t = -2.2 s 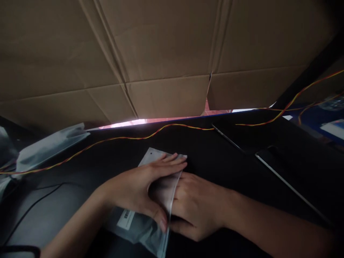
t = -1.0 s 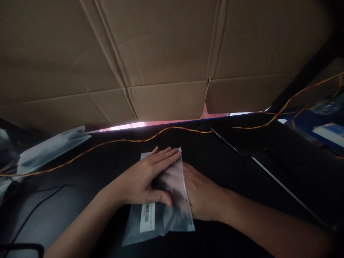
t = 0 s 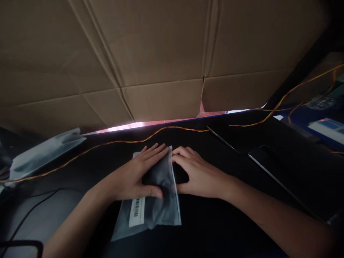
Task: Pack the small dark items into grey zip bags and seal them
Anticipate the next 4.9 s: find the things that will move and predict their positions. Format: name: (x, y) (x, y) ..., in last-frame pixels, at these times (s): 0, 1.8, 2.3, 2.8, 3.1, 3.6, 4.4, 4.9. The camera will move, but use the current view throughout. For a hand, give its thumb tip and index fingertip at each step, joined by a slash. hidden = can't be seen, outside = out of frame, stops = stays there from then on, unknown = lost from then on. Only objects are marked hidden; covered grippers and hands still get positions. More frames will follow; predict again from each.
grey translucent zip bag with barcode label: (150, 197) (143, 205) (100, 209) (34, 215) stops
left hand: (163, 199)/(169, 148) (156, 176)/(160, 158) unknown
right hand: (169, 191)/(168, 169) (163, 173)/(180, 186) (172, 167)/(192, 176) (187, 146)/(182, 132) (171, 168)/(169, 148) stops

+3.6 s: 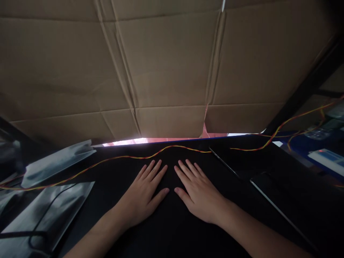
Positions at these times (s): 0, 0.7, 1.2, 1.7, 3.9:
grey translucent zip bag with barcode label: (47, 216) (47, 216) (47, 216) hidden (155, 237)
left hand: (166, 190)/(168, 166) (167, 190)/(168, 166) (137, 209)/(148, 182) unknown
right hand: (175, 189)/(174, 167) (175, 189)/(174, 167) (176, 186)/(174, 166) (177, 186)/(173, 166) (189, 191)/(181, 188)

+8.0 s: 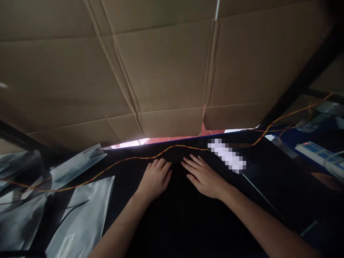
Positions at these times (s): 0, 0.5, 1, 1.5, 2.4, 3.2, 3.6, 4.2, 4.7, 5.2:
grey translucent zip bag with barcode label: (82, 219) (82, 219) (82, 219) (82, 219) (82, 219) (82, 219) (82, 219) (82, 219) (82, 219) (112, 207)
small black fabric garment: (177, 211) (178, 203) (183, 204) (187, 206) (191, 204) (178, 198) (180, 195) (184, 185) (175, 192) (178, 190)
left hand: (170, 170)/(172, 165) (165, 189)/(165, 184) unknown
right hand: (188, 174)/(180, 163) (202, 180)/(201, 180) unknown

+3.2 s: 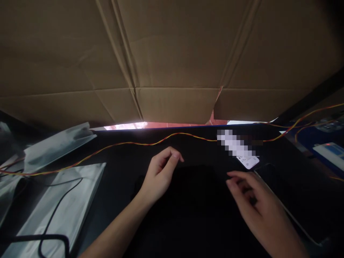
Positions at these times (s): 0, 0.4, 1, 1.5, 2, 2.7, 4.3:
grey translucent zip bag with barcode label: (62, 208) (62, 208) (62, 208) (62, 208) (100, 197) (139, 185) (144, 188)
small black fabric garment: (185, 201) (187, 196) (192, 184) (178, 189) (182, 187) (178, 180) (177, 179)
left hand: (179, 152)/(181, 165) (171, 148)/(174, 159) (187, 185)/(176, 193) (152, 175)/(146, 178) unknown
right hand: (230, 184)/(229, 179) (211, 184)/(214, 182) (198, 152)/(193, 153) (189, 170)/(184, 172) (188, 173)/(183, 175) (186, 175)/(178, 169) (184, 181)/(176, 181)

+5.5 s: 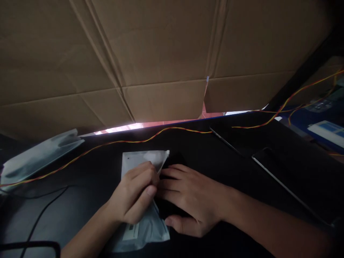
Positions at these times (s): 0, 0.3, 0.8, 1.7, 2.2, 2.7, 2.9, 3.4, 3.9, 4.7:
grey translucent zip bag with barcode label: (142, 201) (146, 191) (156, 199) (167, 204) (166, 205) (166, 206) (160, 213) (159, 205) (156, 215) (151, 223)
small black fabric garment: (167, 193) (158, 189) hidden hidden hidden hidden hidden hidden hidden hidden
left hand: (154, 186)/(151, 195) (155, 172)/(163, 159) (170, 180)/(178, 157) (163, 174)/(169, 162) (161, 173)/(164, 158) (162, 176)/(168, 161) (156, 167)/(162, 158) (144, 156)/(152, 159) (162, 172)/(168, 163) (168, 176)/(163, 185)
right hand: (162, 224)/(152, 197) (162, 206)/(151, 188) (159, 212)/(151, 191) (169, 199)/(160, 191) (176, 184)/(175, 174) (174, 199)/(170, 195) (172, 184)/(172, 183) (174, 199)/(169, 148) (173, 194)/(164, 157) (165, 185)/(174, 191)

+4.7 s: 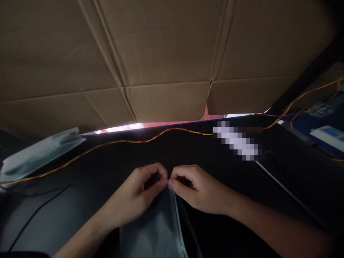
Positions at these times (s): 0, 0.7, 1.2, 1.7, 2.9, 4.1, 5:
grey translucent zip bag with barcode label: (153, 226) (136, 211) (100, 212) (48, 213) (48, 213) (109, 196) (150, 178)
left hand: (171, 178)/(166, 187) (158, 183)/(161, 183) unknown
right hand: (168, 187)/(177, 194) (168, 199)/(188, 205) (177, 177)/(200, 183) (180, 172)/(197, 180) (178, 182)/(177, 150) (177, 181)/(177, 149) (176, 197)/(177, 199)

